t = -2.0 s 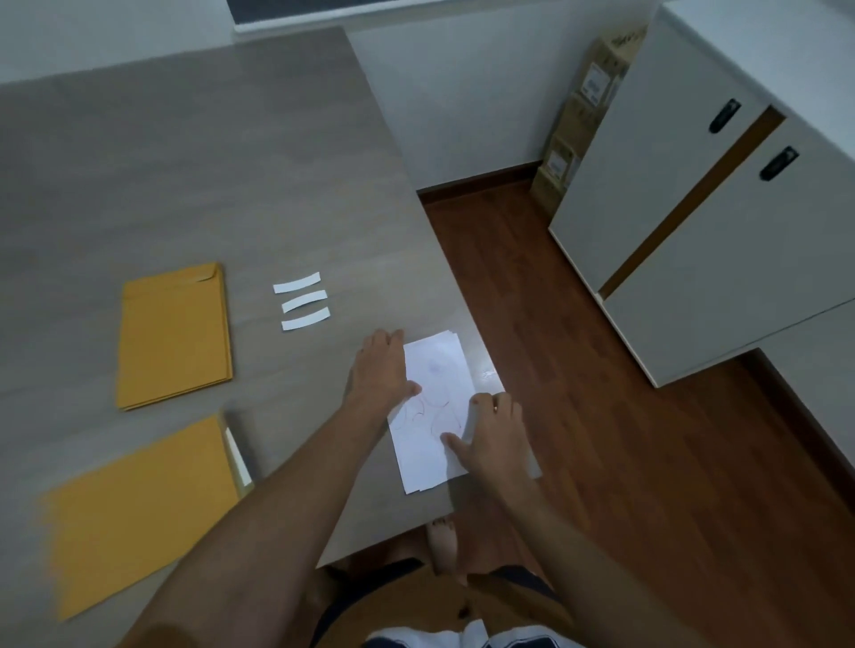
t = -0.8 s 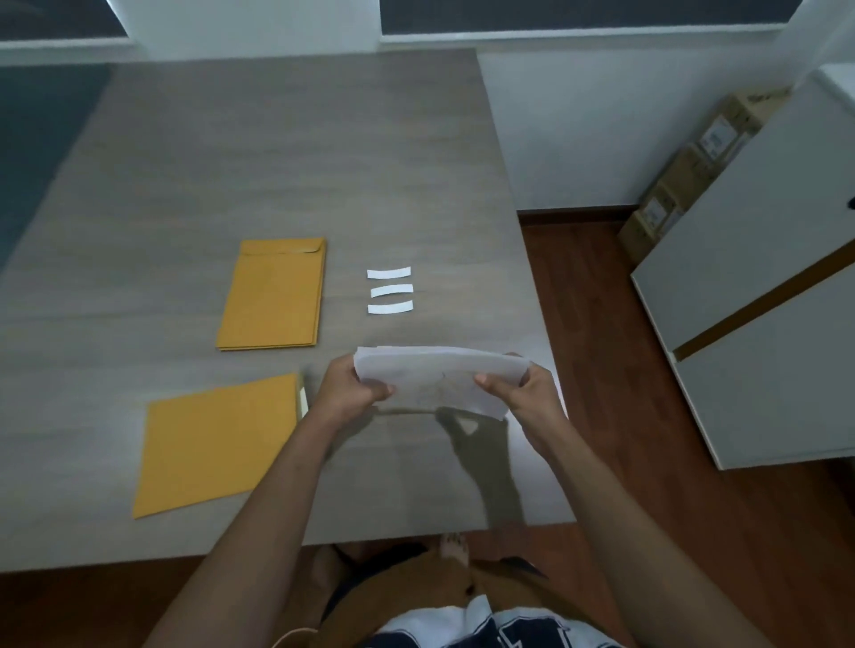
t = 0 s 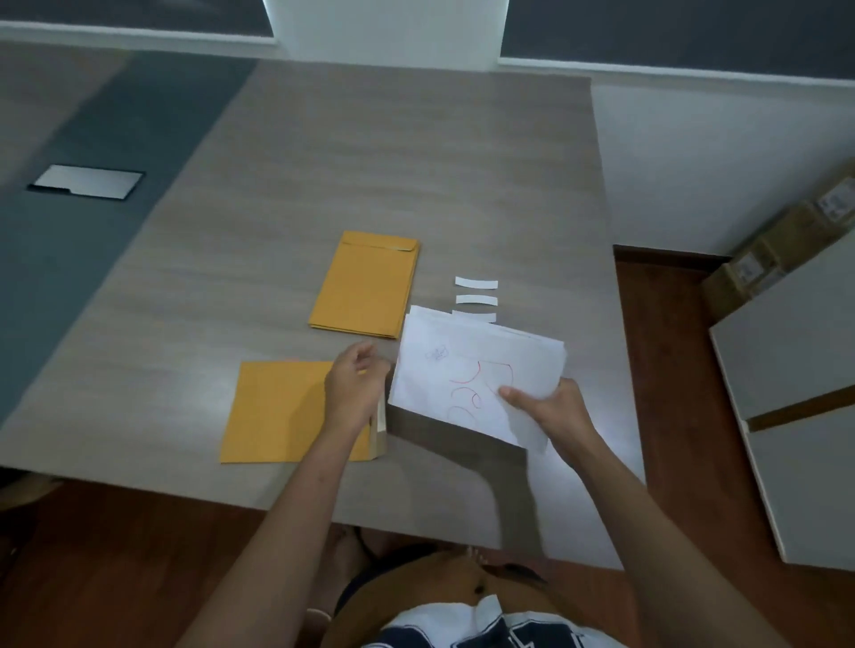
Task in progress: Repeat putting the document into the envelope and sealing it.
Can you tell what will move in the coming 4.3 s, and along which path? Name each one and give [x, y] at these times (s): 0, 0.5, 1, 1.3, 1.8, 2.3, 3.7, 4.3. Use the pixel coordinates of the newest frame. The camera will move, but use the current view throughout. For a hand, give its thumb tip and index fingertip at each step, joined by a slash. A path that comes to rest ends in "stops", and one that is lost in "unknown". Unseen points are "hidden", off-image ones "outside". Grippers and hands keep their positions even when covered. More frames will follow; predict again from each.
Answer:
white paper sheets with red marks: [474, 377] [426, 395] [416, 407] [398, 408] [402, 406] [388, 400] hidden hidden
left hand: [383, 363]/[376, 344] [375, 435]/[319, 401] [371, 437]/[322, 403] [374, 436]/[322, 401] [338, 458]/[362, 353] [340, 456]/[362, 350] [362, 422]/[376, 359] [362, 421]/[374, 358]
right hand: [501, 392]/[513, 380] [451, 398]/[465, 392] [422, 419]/[435, 404] [390, 416]/[406, 405] [404, 406]/[416, 398] [364, 401]/[380, 399] [384, 382]/[386, 372] [383, 378]/[385, 376]

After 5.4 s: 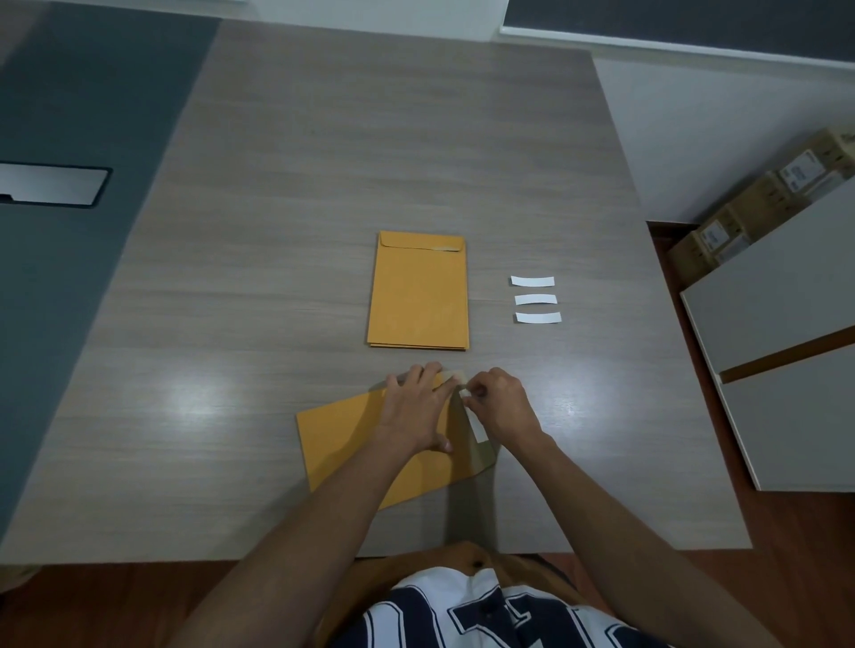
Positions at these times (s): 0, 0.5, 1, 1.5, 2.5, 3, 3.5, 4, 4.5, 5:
yellow envelope: [390, 441] [390, 441] [396, 445] [412, 443] [414, 440] [412, 443] [430, 458] [421, 475] [416, 477] [427, 480]
white backing strip: [476, 421] [475, 416] [511, 315] [532, 264] stops
left hand: [454, 443]/[453, 374] [455, 443]/[453, 375] [464, 442]/[445, 370] [475, 438]/[448, 364] [476, 436]/[451, 362] [474, 435]/[450, 362] [474, 413]/[420, 362] [421, 446]/[420, 403] [412, 437]/[417, 397] [434, 434]/[430, 400]
right hand: [468, 395]/[470, 389] [469, 393]/[469, 385] [532, 328]/[537, 325] [556, 253]/[551, 252] [552, 289]/[536, 285] [544, 295]/[532, 284] [495, 375]/[495, 358] [472, 439]/[470, 424] [461, 441]/[459, 422] [474, 438]/[478, 436]

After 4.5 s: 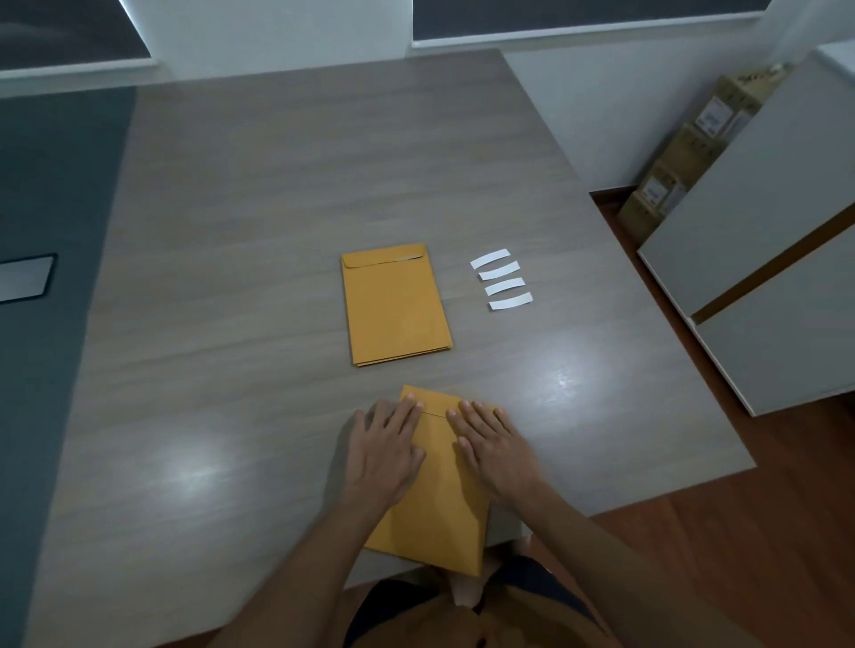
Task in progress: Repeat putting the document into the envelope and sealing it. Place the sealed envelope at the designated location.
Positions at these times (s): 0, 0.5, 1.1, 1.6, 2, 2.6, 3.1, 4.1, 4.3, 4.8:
yellow envelope: [433, 481] [444, 481] [436, 479] [443, 485] [421, 399] [394, 303] [403, 335] [410, 337] [407, 343] [407, 347]
stack of yellow envelopes: [395, 303] [395, 303] [395, 303] [395, 303] [395, 303] [395, 303] [402, 334] [410, 334] [407, 340] [407, 346]
left hand: [419, 443]/[415, 404] [439, 435]/[428, 403] [415, 445]/[410, 415] [427, 430]/[411, 393] [373, 350]/[367, 334] [362, 267]/[344, 252] [374, 306]/[349, 283] [402, 333]/[386, 308] [397, 321]/[386, 308] [391, 295]/[378, 295]
right hand: [467, 435]/[461, 418] [478, 429]/[482, 427] [492, 436]/[484, 426] [474, 423]/[477, 400] [438, 338]/[444, 320] [409, 252]/[410, 239] [405, 289]/[416, 269] [432, 307]/[430, 294] [431, 313]/[429, 297] [421, 289]/[426, 282]

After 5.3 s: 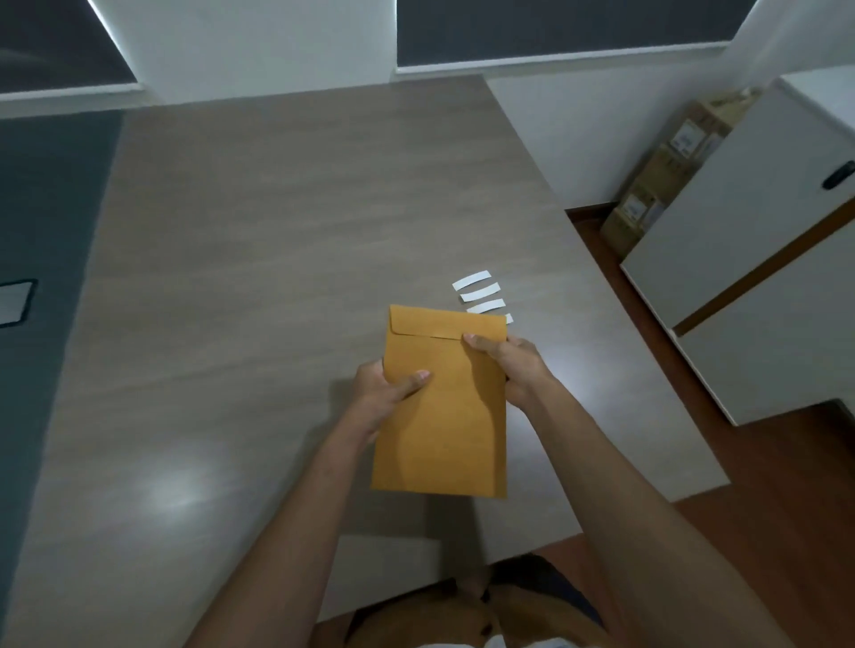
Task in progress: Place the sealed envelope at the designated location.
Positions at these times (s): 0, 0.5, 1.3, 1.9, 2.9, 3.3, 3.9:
yellow envelope: [444, 399] [612, 390] outside outside outside outside outside
stack of yellow envelopes: [444, 399] [632, 392] outside outside outside outside outside
left hand: [432, 370]/[414, 360] [610, 360]/[593, 347] outside outside outside outside outside
right hand: [460, 337]/[466, 338] [644, 379]/[634, 370] outside outside outside outside outside

